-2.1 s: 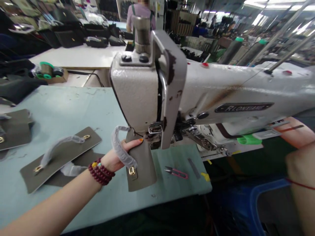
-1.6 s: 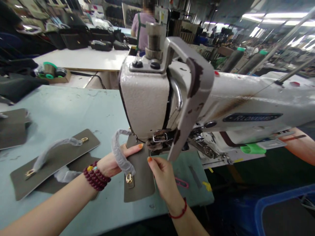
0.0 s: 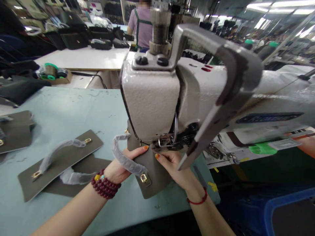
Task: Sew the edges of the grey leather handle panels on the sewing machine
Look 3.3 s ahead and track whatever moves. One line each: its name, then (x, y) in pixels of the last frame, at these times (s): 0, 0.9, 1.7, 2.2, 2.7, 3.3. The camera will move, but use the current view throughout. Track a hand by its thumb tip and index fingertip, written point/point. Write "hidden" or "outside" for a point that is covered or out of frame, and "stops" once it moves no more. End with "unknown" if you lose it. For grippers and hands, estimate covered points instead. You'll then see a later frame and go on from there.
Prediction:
grey leather panel with plastic-wrapped handle: (147, 164) (147, 160) (146, 164) (142, 163) (135, 157) (137, 159)
left hand: (149, 149)/(148, 147) (155, 153)/(151, 147) (154, 145)/(155, 138) unknown
right hand: (157, 155)/(159, 168) (164, 152)/(165, 162) (159, 154)/(160, 167) (155, 159)/(154, 168) (154, 160)/(149, 170) (155, 167)/(152, 179)

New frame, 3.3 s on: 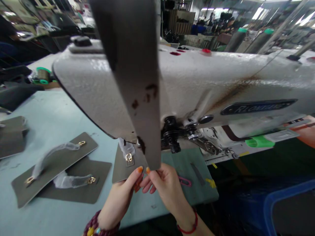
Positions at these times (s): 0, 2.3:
grey leather panel with plastic-wrapped handle: (129, 159) (121, 160)
right hand: (146, 167)/(145, 179) (152, 161)/(152, 171)

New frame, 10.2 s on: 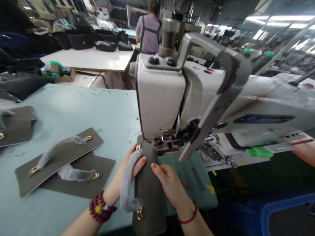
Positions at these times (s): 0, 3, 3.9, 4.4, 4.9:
grey leather panel with plastic-wrapped handle: (147, 187) (111, 190) (60, 209) outside outside
left hand: (144, 159)/(142, 144) (119, 167)/(117, 152) (34, 189)/(52, 193) unknown

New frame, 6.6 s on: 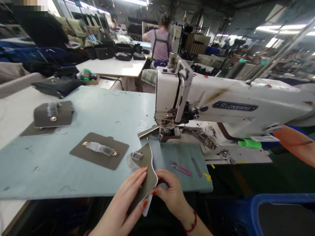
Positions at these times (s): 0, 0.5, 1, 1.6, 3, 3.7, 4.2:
grey leather panel with plastic-wrapped handle: (143, 177) (144, 194) (149, 212) (143, 210) (148, 213) (149, 216) (147, 217)
left hand: (141, 200)/(147, 176) (126, 227)/(143, 213) (121, 197)/(129, 194) (128, 186)/(132, 190) (145, 196)/(146, 204) (148, 195)/(144, 205) (148, 193)/(146, 199)
right hand: (151, 189)/(148, 181) (151, 221)/(145, 230) (189, 204)/(174, 205) (165, 194)/(158, 190) (153, 187)/(150, 185) (157, 188)/(155, 197) (155, 189)/(153, 198)

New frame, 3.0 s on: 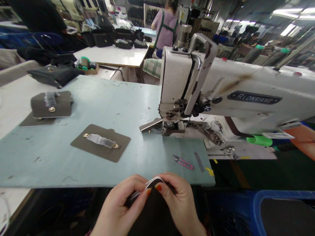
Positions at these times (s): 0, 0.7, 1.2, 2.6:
grey leather panel with plastic-wrapped handle: (152, 208) (152, 212) (151, 213) (137, 172)
left hand: (148, 191)/(149, 199) (151, 190)/(147, 200) (151, 189)/(149, 194) (137, 185)/(145, 177)
right hand: (157, 183)/(153, 180) (160, 184)/(158, 192) (159, 185)/(156, 194) (148, 185)/(142, 193)

